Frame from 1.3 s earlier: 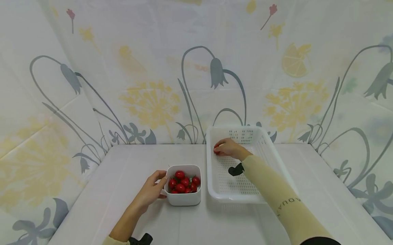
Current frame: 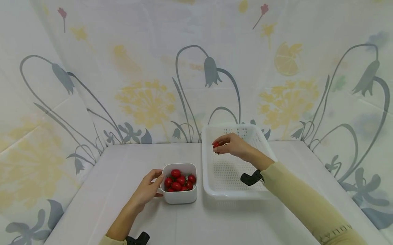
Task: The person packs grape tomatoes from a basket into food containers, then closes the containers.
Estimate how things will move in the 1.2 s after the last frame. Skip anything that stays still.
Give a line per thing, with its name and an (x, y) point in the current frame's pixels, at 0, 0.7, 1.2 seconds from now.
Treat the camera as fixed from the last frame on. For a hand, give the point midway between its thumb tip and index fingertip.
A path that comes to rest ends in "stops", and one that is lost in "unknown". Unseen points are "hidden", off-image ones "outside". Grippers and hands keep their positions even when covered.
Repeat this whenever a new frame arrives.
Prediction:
red grape tomato: (216, 146) (202, 159) hidden
right hand: (215, 147) (200, 161) unknown

